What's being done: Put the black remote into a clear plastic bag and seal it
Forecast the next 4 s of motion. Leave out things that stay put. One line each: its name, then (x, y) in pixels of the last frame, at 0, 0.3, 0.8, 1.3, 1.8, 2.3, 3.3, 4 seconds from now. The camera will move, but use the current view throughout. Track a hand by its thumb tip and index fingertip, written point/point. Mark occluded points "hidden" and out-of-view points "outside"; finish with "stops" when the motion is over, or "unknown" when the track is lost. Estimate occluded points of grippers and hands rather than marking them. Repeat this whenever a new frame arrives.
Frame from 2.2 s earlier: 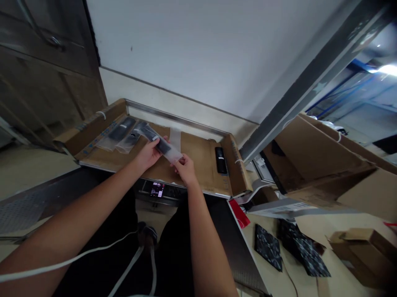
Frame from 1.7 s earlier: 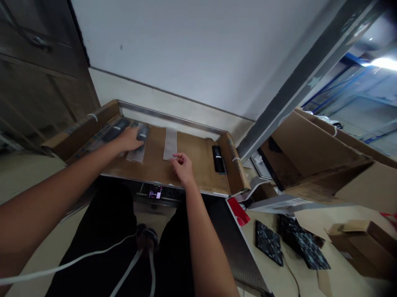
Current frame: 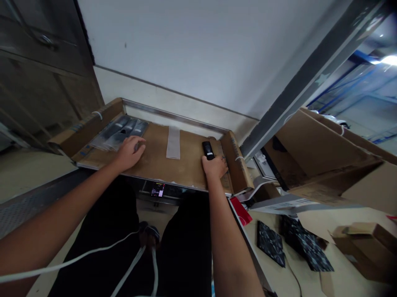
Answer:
black remote: (210, 153) (212, 150) (210, 150) (190, 162) (187, 168) (187, 166) (181, 161) (180, 156)
clear plastic bag: (174, 143) (174, 143) (175, 143) (173, 139) (174, 141) (173, 140) (159, 138) (171, 143)
left hand: (144, 146)/(146, 143) (158, 153)/(157, 150) (176, 156)/(175, 156) (176, 151)/(176, 153) (172, 155)/(175, 152) (172, 154)/(175, 152) (172, 151)/(174, 147) (178, 157)/(180, 157)
right hand: (205, 157)/(216, 158) (206, 157)/(212, 156) (204, 155)/(207, 157) (190, 164)/(191, 167) (189, 169)/(188, 173) (188, 168)/(190, 172) (179, 164)/(181, 155) (179, 162)/(182, 151)

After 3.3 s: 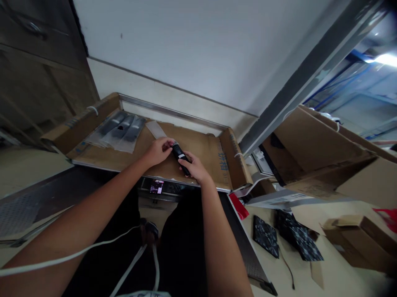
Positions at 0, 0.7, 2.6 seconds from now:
clear plastic bag: (159, 134) (171, 138) (181, 141)
left hand: (171, 148)/(173, 144) (177, 154)/(180, 154) (159, 192)/(160, 183)
right hand: (179, 160)/(180, 152) (178, 159)/(182, 148) (185, 152)/(190, 153)

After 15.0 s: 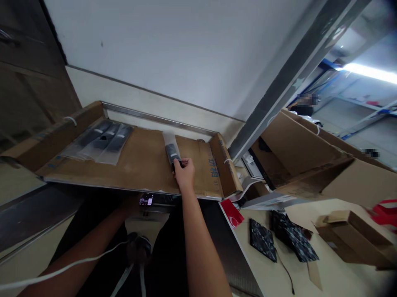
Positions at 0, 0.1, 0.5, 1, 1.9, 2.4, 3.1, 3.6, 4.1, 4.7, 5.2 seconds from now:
black remote: (174, 158) (174, 157) (174, 157) (176, 154) (174, 150) (172, 149) (170, 148) (168, 150) (168, 155) stops
clear plastic bag: (171, 147) (171, 147) (171, 146) (174, 145) (173, 146) (172, 146) (170, 148) (168, 152) (168, 158) stops
right hand: (176, 159)/(180, 161) (176, 159)/(180, 160) (176, 159)/(181, 162) (179, 156)/(183, 161) (173, 161)/(179, 160) (171, 159)/(176, 158) (171, 158)/(171, 158) (171, 166)/(171, 165) (168, 181)/(170, 171) (168, 185)/(167, 175) (176, 171)/(175, 169)

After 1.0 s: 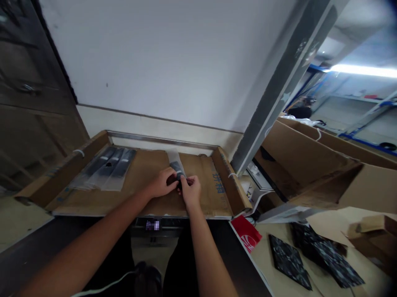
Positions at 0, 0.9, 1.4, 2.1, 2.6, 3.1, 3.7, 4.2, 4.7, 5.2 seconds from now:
black remote: (179, 173) (176, 170) (175, 169) (172, 167) (171, 170) (171, 175) stops
clear plastic bag: (176, 165) (175, 166) (174, 166) (172, 167) (171, 172) (171, 179) (171, 178) (171, 176) (171, 177) (171, 181)
left hand: (177, 181)/(176, 179) (173, 181)/(170, 179) (170, 179)/(171, 176) (168, 183)/(168, 182) (162, 177)/(162, 175) (168, 179)/(171, 175) (169, 190)/(174, 188) (169, 190)/(174, 186) (171, 193)/(175, 185) (166, 203)/(167, 189)
right hand: (182, 175)/(187, 179) (176, 182)/(182, 179) (174, 179)/(179, 177) (174, 177)/(175, 177) (175, 186)/(175, 185) (173, 202)/(174, 192) (173, 207)/(172, 196) (181, 191)/(179, 188) (175, 190)/(178, 187) (176, 203)/(176, 194)

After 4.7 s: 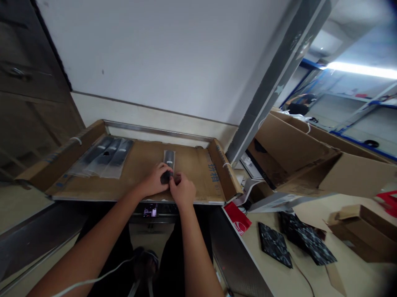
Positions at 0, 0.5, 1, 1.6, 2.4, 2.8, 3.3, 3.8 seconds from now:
left hand: (169, 181)/(173, 173) (163, 190)/(165, 177) (157, 189)/(162, 185) (156, 188)/(162, 187) (155, 190)/(161, 194) (153, 186)/(158, 190) (160, 172)/(161, 162) (178, 161)/(168, 169)
right hand: (173, 178)/(175, 176) (174, 190)/(174, 182) (167, 193)/(170, 185) (171, 187)/(172, 186) (171, 183)/(175, 175) (172, 180)/(174, 174) (174, 172)/(177, 173) (167, 174)/(174, 175)

